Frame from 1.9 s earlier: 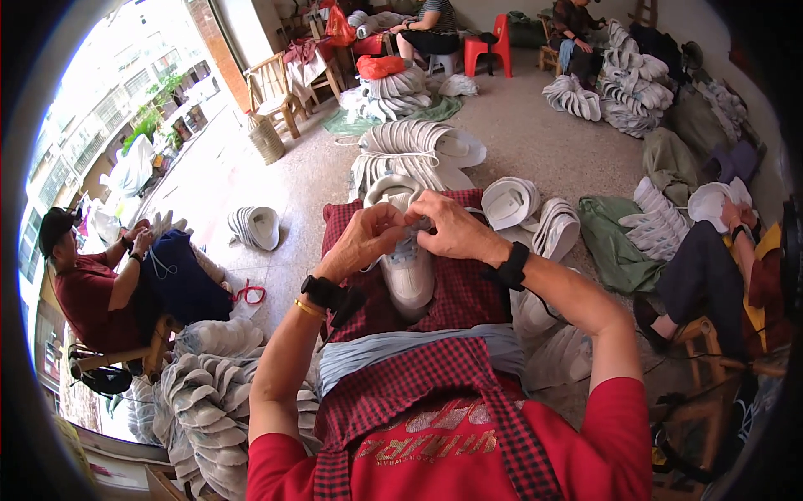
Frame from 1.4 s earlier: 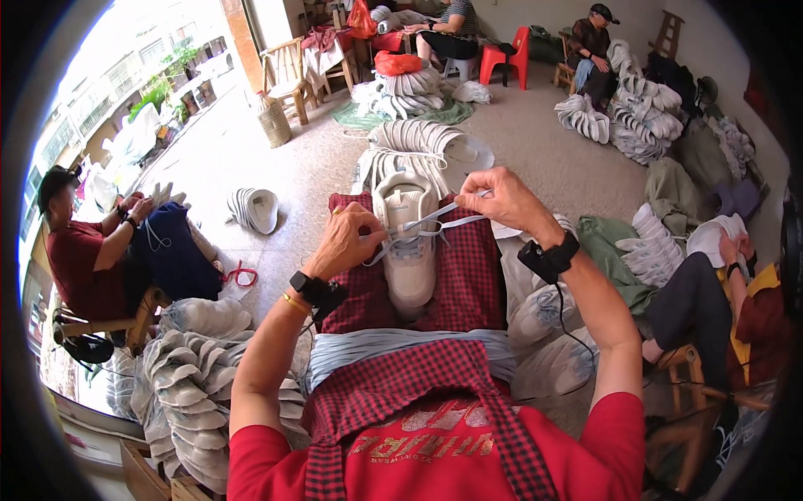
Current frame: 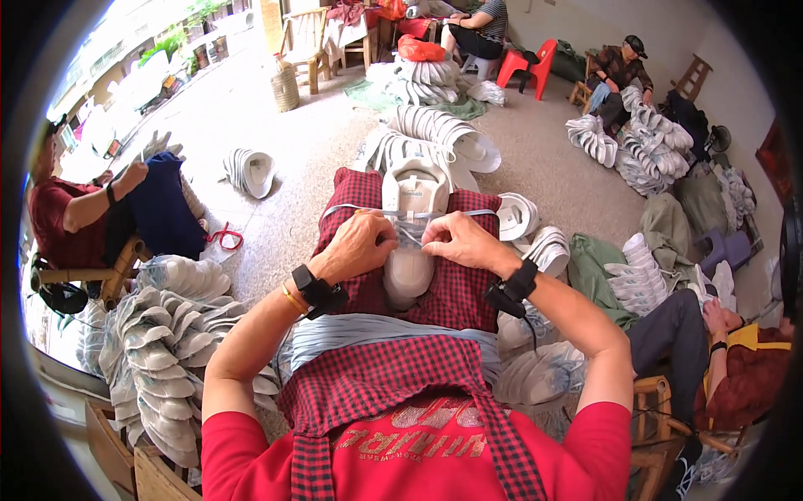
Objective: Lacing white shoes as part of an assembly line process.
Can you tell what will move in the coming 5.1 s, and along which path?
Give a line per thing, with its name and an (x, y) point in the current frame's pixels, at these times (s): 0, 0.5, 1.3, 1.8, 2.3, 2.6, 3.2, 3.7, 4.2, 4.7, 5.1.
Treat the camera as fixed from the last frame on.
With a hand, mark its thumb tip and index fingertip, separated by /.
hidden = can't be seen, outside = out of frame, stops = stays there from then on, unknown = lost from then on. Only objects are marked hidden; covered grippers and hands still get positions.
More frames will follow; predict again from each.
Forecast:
left hand: (392, 245)/(389, 241) (376, 224)/(376, 220) (354, 204)/(354, 193) (381, 223)/(385, 211) (391, 227)/(389, 216) (385, 225)/(384, 215) (392, 218)/(384, 216) (387, 213)/(384, 208) (390, 213)/(382, 214) (391, 197)/(388, 186) (387, 207)/(384, 193)
right hand: (427, 252)/(434, 247) (437, 231)/(430, 226) (437, 222)/(427, 208) (424, 227)/(430, 210) (424, 224)/(426, 213) (428, 222)/(420, 208) (444, 202)/(440, 199) (459, 218)/(457, 206) (421, 188)/(427, 182) (432, 192)/(432, 188) (444, 213)/(446, 192)

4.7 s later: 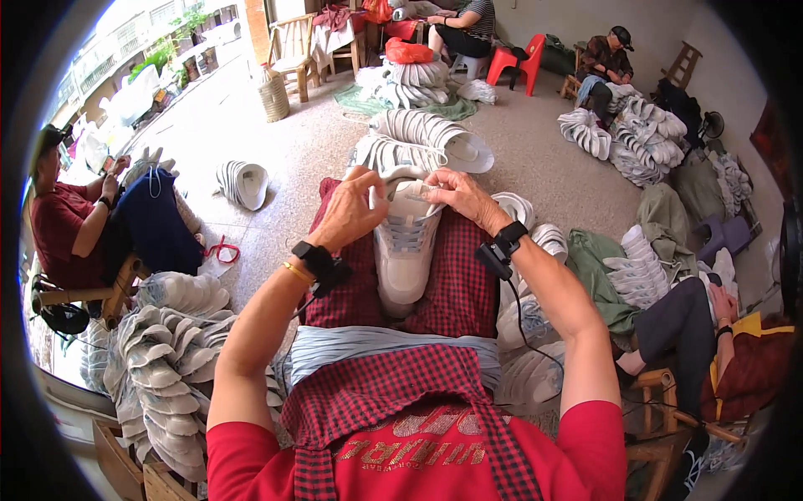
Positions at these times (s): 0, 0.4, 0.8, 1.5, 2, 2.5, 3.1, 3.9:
left hand: (385, 204)/(381, 193) (381, 214)/(378, 200) (332, 219)/(334, 213) (171, 202)/(174, 198) (102, 214)/(100, 200) (327, 185)/(339, 174) (367, 223)/(368, 221) (368, 226)/(369, 221)
right hand: (426, 197)/(426, 192) (439, 217)/(440, 196) (470, 217)/(469, 211) (632, 213)/(627, 209) (693, 225)/(696, 208) (442, 209)/(440, 205) (431, 226)/(437, 224) (429, 224)/(433, 218)

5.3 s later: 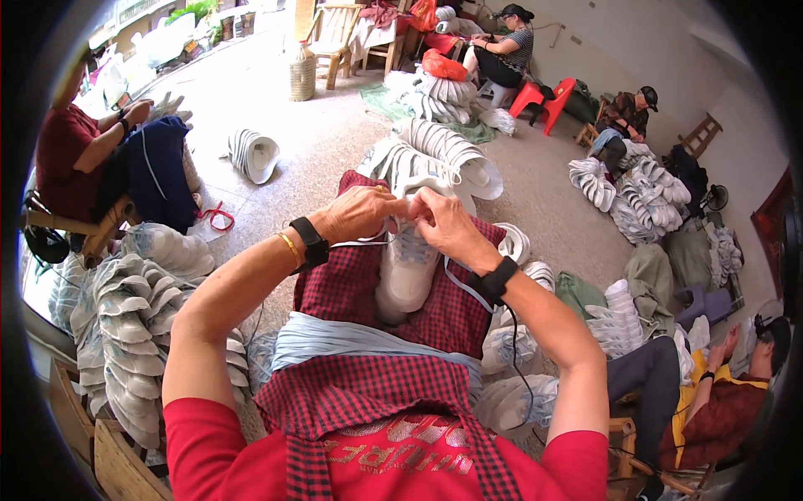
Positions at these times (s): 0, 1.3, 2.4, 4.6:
left hand: (389, 221)/(401, 216) (371, 206)/(370, 202) (403, 203)/(401, 195) (282, 132)/(282, 130)
right hand: (424, 216)/(420, 210) (551, 252)/(544, 247) (450, 237)/(458, 238) (451, 235)/(442, 204)

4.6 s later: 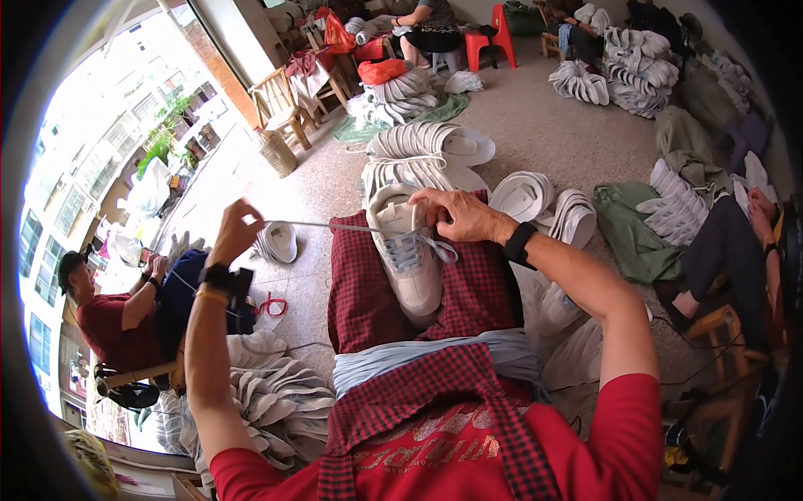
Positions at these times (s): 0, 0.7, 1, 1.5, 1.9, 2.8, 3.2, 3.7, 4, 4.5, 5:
left hand: (264, 223)/(263, 221) (300, 254)/(300, 242) (369, 241)/(371, 231) (403, 248)/(405, 234) (409, 253)/(409, 245) (398, 247)/(395, 242) (382, 247)/(375, 234) (345, 226)/(343, 233) (349, 239)/(350, 241) (378, 237)/(374, 235) (365, 242)/(356, 242)
right hand: (441, 225)/(416, 204) (438, 234)/(430, 228) (429, 233)/(425, 227) (433, 244)/(428, 236) (434, 232)/(429, 224) (423, 233)/(419, 228) (431, 226)/(414, 216) (434, 226)/(420, 221) (434, 232)/(423, 225) (426, 227)/(430, 220) (444, 216)/(449, 214)

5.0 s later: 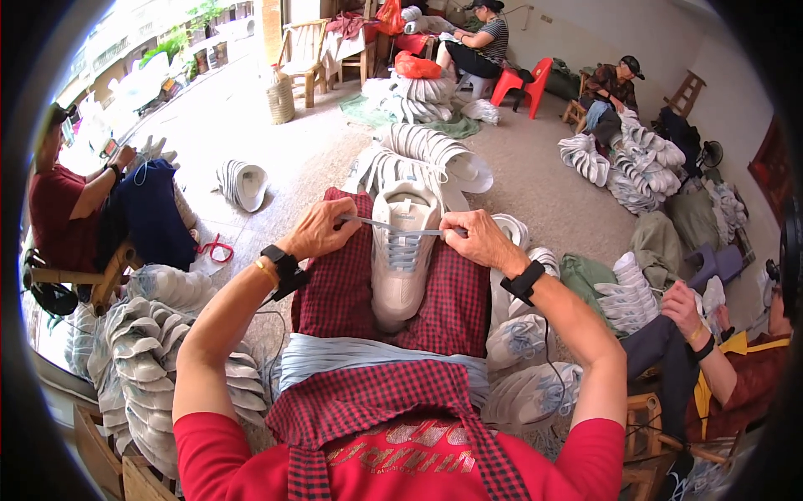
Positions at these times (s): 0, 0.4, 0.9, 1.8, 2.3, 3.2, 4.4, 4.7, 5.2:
left hand: (357, 224)/(348, 220) (308, 207)/(315, 204) (160, 177)/(163, 169) (365, 222)/(378, 214) (364, 229)/(368, 223) (378, 228)/(388, 222) (435, 45)/(427, 67) (421, 62)/(419, 84) (304, 56)/(323, 58)
right hand: (449, 230)/(452, 229) (491, 221)/(483, 215) (663, 208)/(661, 202) (435, 234)/(438, 230) (426, 231)/(430, 224) (434, 225)/(426, 225) (438, 22)/(434, 38) (438, 66)/(435, 69) (407, 192)/(414, 189)

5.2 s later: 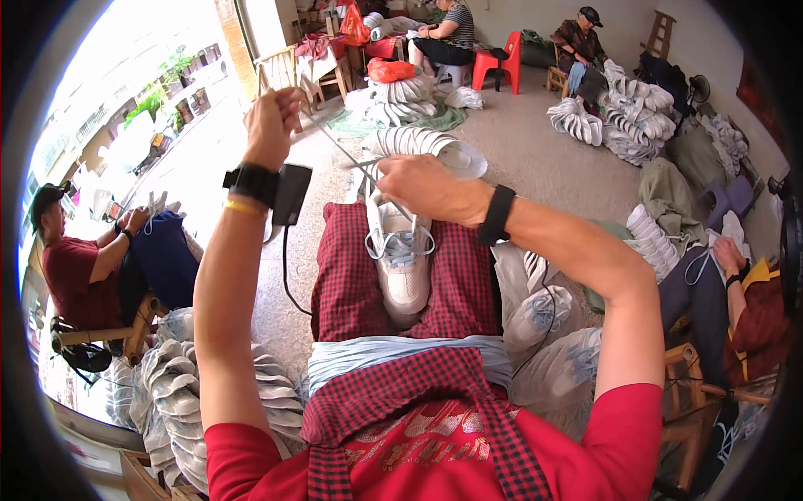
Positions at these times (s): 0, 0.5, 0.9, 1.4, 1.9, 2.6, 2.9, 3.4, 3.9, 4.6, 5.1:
left hand: (274, 90)/(292, 88) (278, 235)/(263, 223) (359, 225)/(358, 213) (293, 220)/(297, 219) (287, 210)/(290, 202) (400, 220)/(408, 216) (404, 220)/(413, 217) (405, 216)/(411, 214) (341, 210)/(346, 204) (374, 218)/(373, 217) (377, 222)/(377, 224)
right hand: (396, 192)/(401, 188) (487, 209)/(487, 204) (494, 203)/(494, 194) (511, 208)/(506, 205) (462, 205)/(462, 203) (430, 219)/(429, 215) (429, 221)/(423, 212) (425, 223)/(424, 219) (449, 222)/(440, 214) (400, 213)/(391, 204) (396, 220)/(392, 209)

